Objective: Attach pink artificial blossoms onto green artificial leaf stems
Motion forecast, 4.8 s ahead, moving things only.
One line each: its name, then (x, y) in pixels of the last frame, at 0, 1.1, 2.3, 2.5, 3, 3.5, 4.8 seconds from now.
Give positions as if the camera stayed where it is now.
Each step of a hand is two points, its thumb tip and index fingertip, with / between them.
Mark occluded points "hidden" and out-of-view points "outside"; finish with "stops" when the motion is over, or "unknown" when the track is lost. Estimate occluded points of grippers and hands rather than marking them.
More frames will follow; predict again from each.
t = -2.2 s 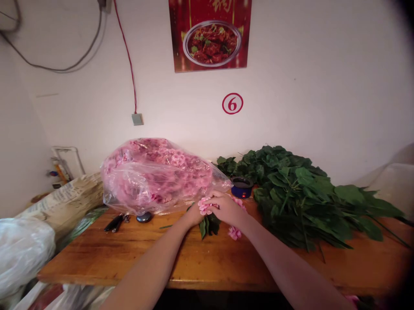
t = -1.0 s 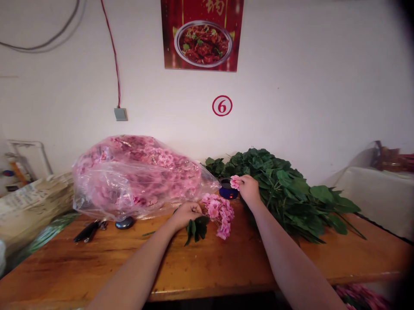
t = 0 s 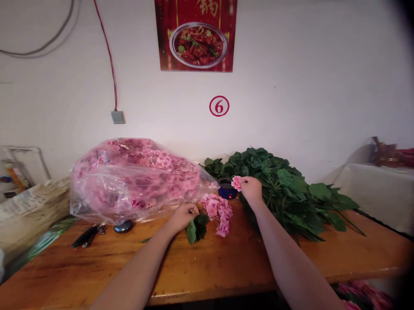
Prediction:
small pink blossom cluster: (237, 183) (210, 200) (207, 200) (206, 203) (206, 203) (204, 205) (208, 189)
leafy stem with pink blossoms: (204, 222) (201, 221) (201, 222) (201, 224) (199, 227) (197, 227) (207, 216)
right hand: (243, 182)/(238, 181) (214, 198)/(209, 198) (205, 202)/(206, 202) (204, 210)/(206, 209) (204, 212)/(203, 210) (202, 212)/(203, 212) (211, 194)/(211, 193)

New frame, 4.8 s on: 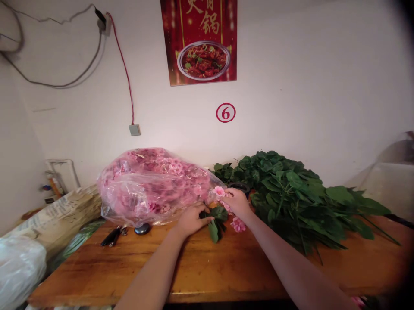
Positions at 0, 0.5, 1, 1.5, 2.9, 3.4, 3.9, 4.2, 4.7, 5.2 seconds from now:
small pink blossom cluster: (219, 193) (216, 192) (201, 169) (169, 173) hidden hidden hidden hidden hidden hidden
leafy stem with pink blossoms: (218, 219) (216, 213) (203, 188) (191, 186) hidden hidden hidden hidden hidden hidden
green leaf stem: hidden hidden hidden hidden hidden hidden (282, 185) (271, 178) (256, 201) (214, 230)
clear plastic bag of pink blossoms: (154, 186) (154, 186) (154, 186) (154, 186) (154, 186) (152, 187) (150, 187) (149, 187) (149, 188) (145, 189)
left hand: (212, 219)/(211, 215) (211, 211)/(210, 213) (197, 196)/(199, 197) (195, 200)/(196, 198) (205, 200)/(205, 205) (207, 204)/(206, 205) (205, 202)/(206, 205) (209, 206)/(208, 206) (200, 198)/(200, 202) (195, 196)/(195, 196)
right hand: (222, 197)/(222, 196) (223, 193)/(219, 190) (227, 195)/(225, 202) (204, 213)/(205, 224) unknown

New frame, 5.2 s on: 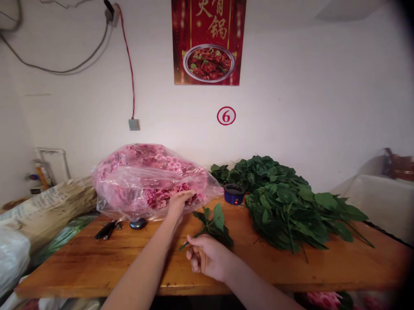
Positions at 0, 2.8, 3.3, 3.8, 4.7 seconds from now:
green leaf stem: (210, 227) (198, 231) stops
left hand: (194, 193)/(194, 193) (175, 197)/(170, 190) (168, 190)/(163, 192) (182, 195)/(179, 203) (204, 206)/(204, 206)
right hand: (188, 236)/(189, 247) (214, 201)/(214, 202) (213, 201)/(212, 204) unknown

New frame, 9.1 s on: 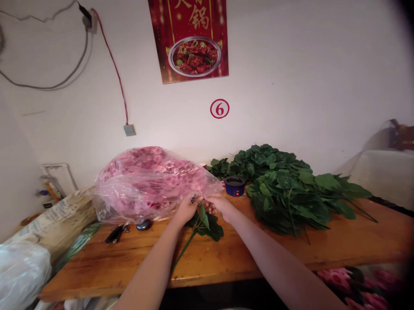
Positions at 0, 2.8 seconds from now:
left hand: (203, 198)/(204, 200) (190, 189)/(188, 193)
right hand: (204, 197)/(205, 202) (217, 191)/(219, 195)

